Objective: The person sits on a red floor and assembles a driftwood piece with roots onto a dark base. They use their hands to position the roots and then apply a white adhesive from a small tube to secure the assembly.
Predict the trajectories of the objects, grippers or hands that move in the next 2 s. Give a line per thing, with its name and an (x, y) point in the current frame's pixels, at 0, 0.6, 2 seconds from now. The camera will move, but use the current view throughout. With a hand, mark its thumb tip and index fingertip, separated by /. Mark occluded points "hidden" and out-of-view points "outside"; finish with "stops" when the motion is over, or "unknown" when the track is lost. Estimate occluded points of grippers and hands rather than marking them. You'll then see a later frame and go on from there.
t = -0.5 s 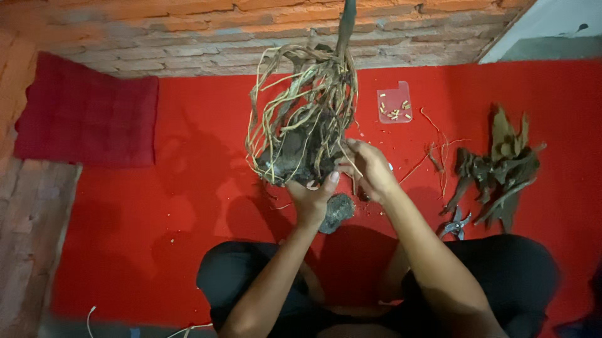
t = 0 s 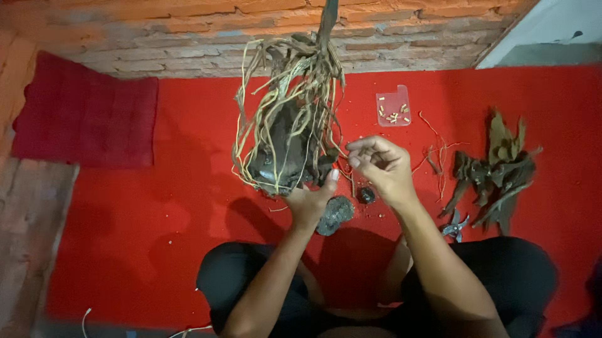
left hand: (334, 172)/(300, 153) (337, 167)/(304, 150) (286, 159)/(284, 150)
right hand: (349, 162)/(350, 148) (347, 163)/(348, 152) (332, 186)/(335, 191)

